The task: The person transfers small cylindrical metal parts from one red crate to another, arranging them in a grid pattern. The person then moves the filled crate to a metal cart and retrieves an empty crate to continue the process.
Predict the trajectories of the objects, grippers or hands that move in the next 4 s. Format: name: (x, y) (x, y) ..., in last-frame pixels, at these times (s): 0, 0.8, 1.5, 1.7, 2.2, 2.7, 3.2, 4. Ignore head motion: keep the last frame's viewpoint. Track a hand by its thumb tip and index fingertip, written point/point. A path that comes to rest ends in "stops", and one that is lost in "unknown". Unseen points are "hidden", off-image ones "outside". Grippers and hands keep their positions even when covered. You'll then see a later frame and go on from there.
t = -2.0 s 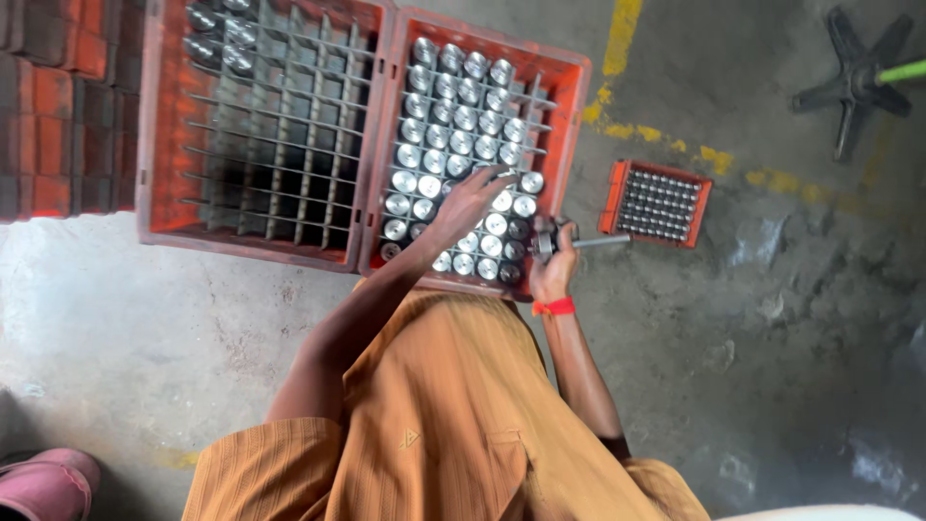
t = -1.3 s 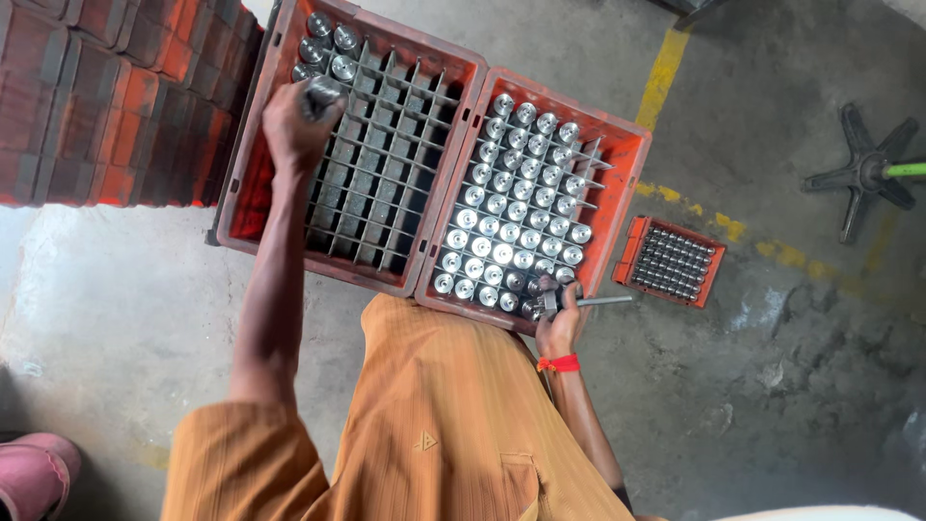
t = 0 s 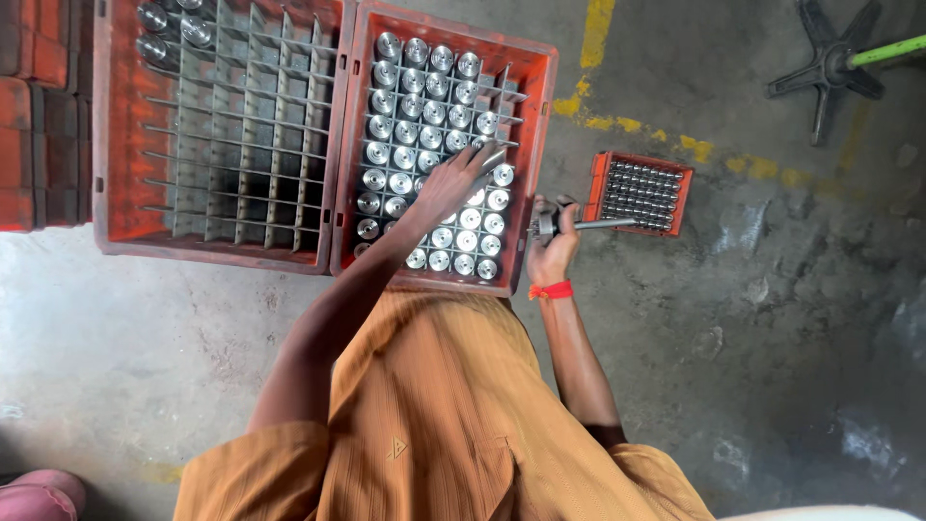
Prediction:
metal gauge tool with rod handle: (558, 224) (516, 248) (468, 220) (466, 230) (555, 227) (529, 249) (518, 251) (460, 226)
shiny metal cylinder: (153, 51) (166, 48) (392, 232) (431, 251) (449, 170) (470, 94) (491, 95) (491, 95)
shiny metal cylinder: (197, 32) (197, 32) (197, 32) (197, 32) (197, 32) (197, 32) (201, 26) (424, 250)
left hand: (492, 185)/(497, 151) (180, 57)/(135, 24) (408, 243)/(404, 221) (438, 273)/(435, 252) (465, 181)/(449, 149) (438, 116)/(455, 84) (219, 37)/(181, 13) (438, 267)/(433, 251)
right hand: (577, 202)/(561, 198) (528, 223)/(512, 224) (469, 195)/(458, 198) (465, 205)/(456, 207) (570, 202)/(554, 199) (541, 227)/(527, 225) (529, 229)/(514, 228) (461, 198)/(451, 202)

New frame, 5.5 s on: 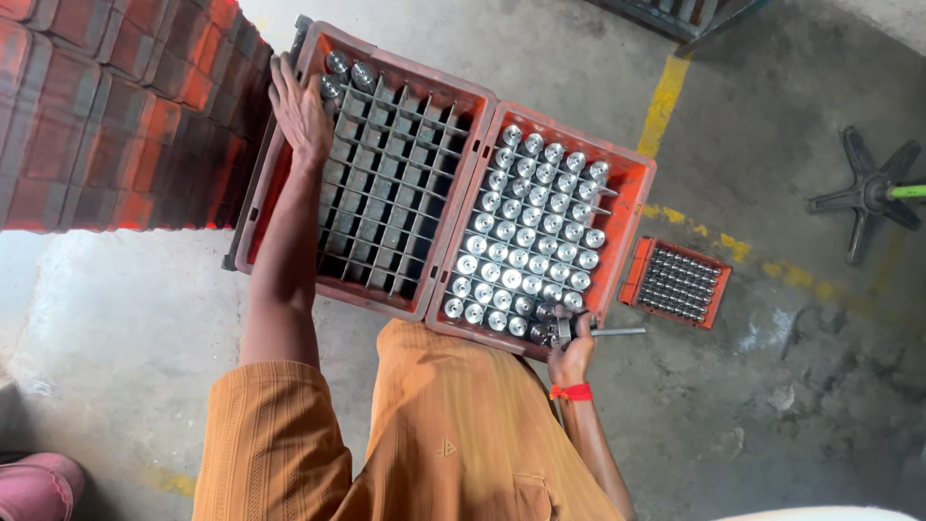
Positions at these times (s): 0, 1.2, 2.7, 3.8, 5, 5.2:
metal gauge tool with rod handle: (576, 331) (546, 305) (574, 343) (591, 300) (566, 338) (564, 346)
shiny metal cylinder: (330, 90) (518, 321) (602, 219) stops
shiny metal cylinder: (363, 74) hidden (353, 86) (516, 286) (610, 199) (610, 199)
left hand: (312, 94)/(310, 60) (518, 338)/(515, 314) (389, 91)/(363, 68) (523, 294)/(512, 261) (317, 69)/(315, 34) (348, 74)/(330, 47)
right hand: (591, 310)/(576, 306) (551, 283)/(538, 281) (591, 320)/(576, 316) (609, 282)/(592, 278) (582, 319)/(579, 316) (580, 326)/(577, 323)

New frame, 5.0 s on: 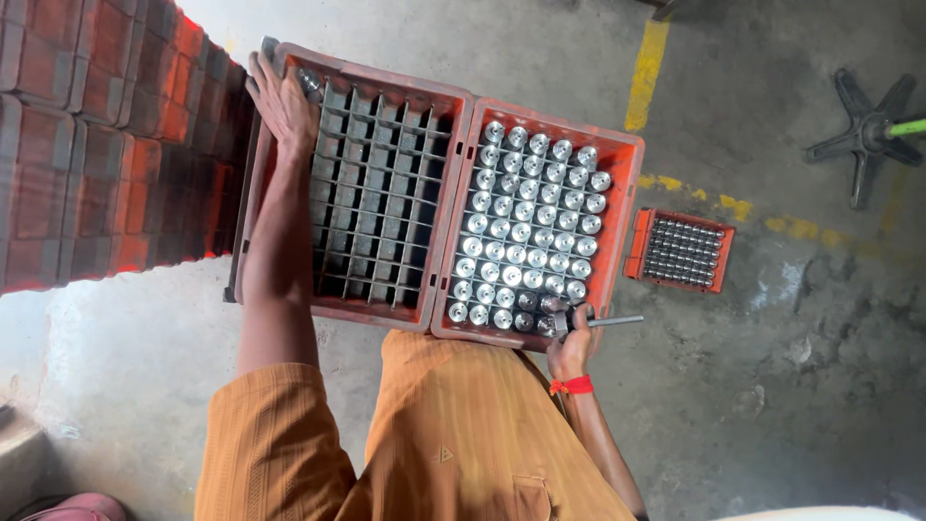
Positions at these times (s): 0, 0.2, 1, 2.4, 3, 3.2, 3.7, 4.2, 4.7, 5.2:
metal gauge tool with rod handle: (573, 323) (572, 332) (541, 296) (558, 379) (505, 334) (550, 349) (650, 309) (642, 301) (682, 337) hidden
red crate with grid dividers: (535, 227) (535, 227) (535, 227) (522, 226) (518, 217) (532, 239) (552, 281) (531, 300) (590, 357) (646, 298)
shiny metal cylinder: (307, 82) (305, 88) (508, 305) (601, 161) hidden hidden hidden hidden hidden hidden
left hand: (288, 88)/(279, 52) (319, 89)/(296, 65) (507, 326)/(501, 308) (475, 304)/(479, 286) (459, 319)/(469, 314) (494, 346)/(506, 334) (467, 254)/(427, 240) (442, 289)/(432, 296) (520, 367)/(503, 362) (603, 284)/(588, 288)
right hand: (586, 302)/(583, 300) (585, 310)/(581, 307) (542, 274)/(531, 278) (556, 354)/(537, 370) (490, 306)/(485, 312) (534, 326)/(530, 331) (622, 317)/(618, 310) (618, 312)/(621, 315) (661, 344)/(661, 350) (688, 302)/(693, 302)

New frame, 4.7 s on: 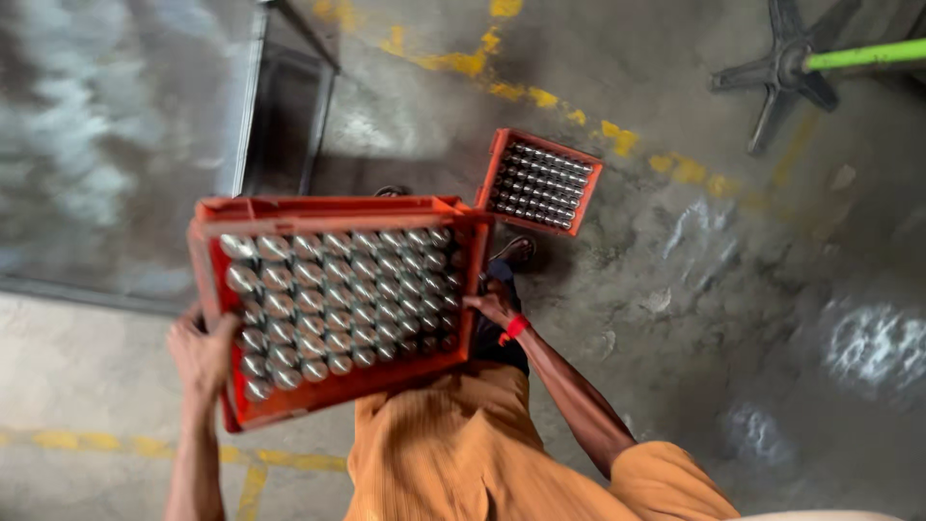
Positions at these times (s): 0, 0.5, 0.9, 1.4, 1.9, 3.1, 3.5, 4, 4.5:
metal gauge tool with rod handle: (485, 287) hidden hidden hidden hidden (262, 203) outside (18, 70) (273, 175)
red crate with grid dividers: (344, 307) (496, 224) (546, 187) (561, 185) (514, 183) stops
red crate with grid dividers: outside outside outside outside outside outside outside outside (56, 77)
small dark metal ring gauge: hidden hidden hidden hidden hidden (236, 398) (9, 345) outside outside
left hand: (232, 317)/(225, 307) (428, 214)/(414, 216) (496, 165)/(481, 172) (504, 164)/(492, 166) (499, 182)/(482, 171) (224, 376)/(228, 374) outside/(2, 313) outside outside
right hand: (455, 294)/(461, 299) (536, 242)/(547, 242) (569, 212)/(583, 210) (583, 208)/(593, 211) (599, 205)/(610, 212) (203, 173)/(228, 199) outside outside/(2, 79) (229, 160)/(269, 161)

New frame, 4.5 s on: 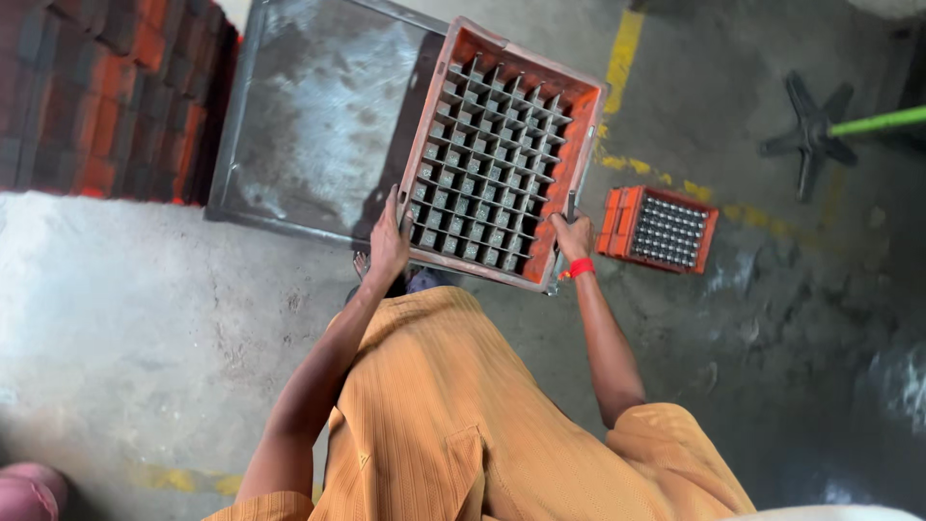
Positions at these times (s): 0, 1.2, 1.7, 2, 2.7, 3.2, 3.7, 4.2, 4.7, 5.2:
metal gauge tool with rod handle: (570, 214) (448, 171) outside outside (281, 189) (380, 320) (339, 335) (322, 269) (333, 271) (628, 203)
red crate with grid dividers: hidden hidden outside outside (59, 120) (231, 205) (299, 167) (347, 117) stops
small dark metal ring gauge: (407, 214) (65, 283) outside outside hidden hidden hidden hidden hidden hidden
left hand: (412, 206)/(393, 171) (60, 263)/(38, 260) outside outside outside (133, 151)/(121, 136) (324, 87)/(311, 72) unknown
right hand: (548, 205)/(559, 207) (434, 140)/(423, 163) outside outside (246, 207)/(254, 202) (355, 311)/(370, 300) (322, 311)/(330, 312) (312, 234)/(311, 240) (335, 244)/(313, 276) (603, 188)/(627, 181)

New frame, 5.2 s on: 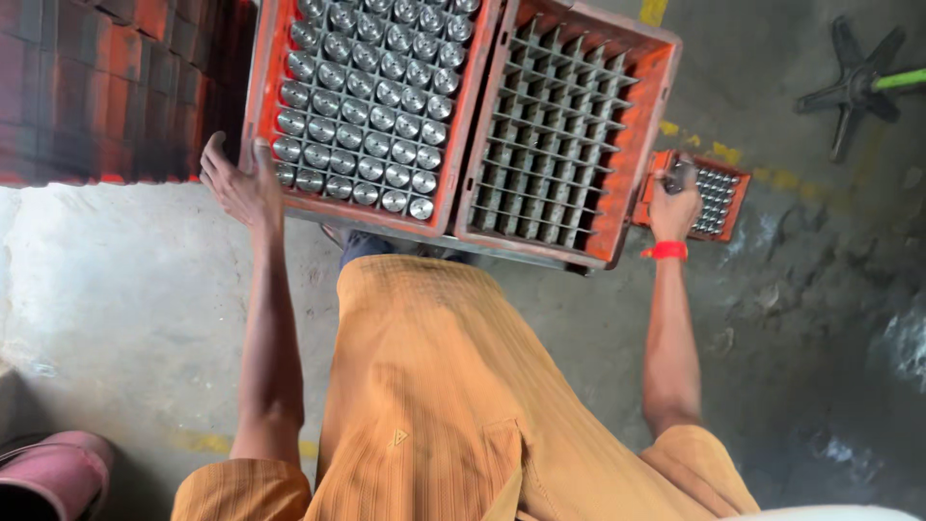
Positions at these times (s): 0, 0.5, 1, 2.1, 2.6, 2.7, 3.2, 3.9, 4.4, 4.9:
metal gauge tool with rod handle: (676, 178) (640, 173) (638, 173) (542, 244) (547, 257) (549, 242) (573, 227) (585, 206) (567, 217) (564, 229)
red crate with grid dividers: (376, 94) (377, 98) (371, 101) (370, 126) stops
shiny metal cylinder: (421, 208) (421, 208) (421, 208) (420, 206) (427, 167) (455, 189) (542, 242) (453, 222) (465, 223) (465, 223)
shiny metal cylinder: (424, 182) (424, 182) (424, 182) (424, 182) (424, 182) (424, 182) (424, 182) (424, 182) (424, 182) (468, 176)
left hand: (257, 134)/(214, 126) (248, 110)/(236, 118) (251, 106)/(231, 118) (405, 204)/(407, 197) (454, 188)/(455, 172) (479, 205)/(464, 199) (539, 255)/(531, 239) (443, 236)/(445, 227) (410, 199)/(396, 175) (489, 184)/(465, 183)
right hand: (650, 163)/(675, 154) (610, 177)/(644, 126) (610, 174)/(644, 123) (544, 220)/(522, 228) (550, 231)/(539, 233) (549, 218)/(540, 215) (563, 198)/(565, 184) (580, 184)/(578, 177) (571, 193)/(552, 200) (556, 208)/(556, 198)

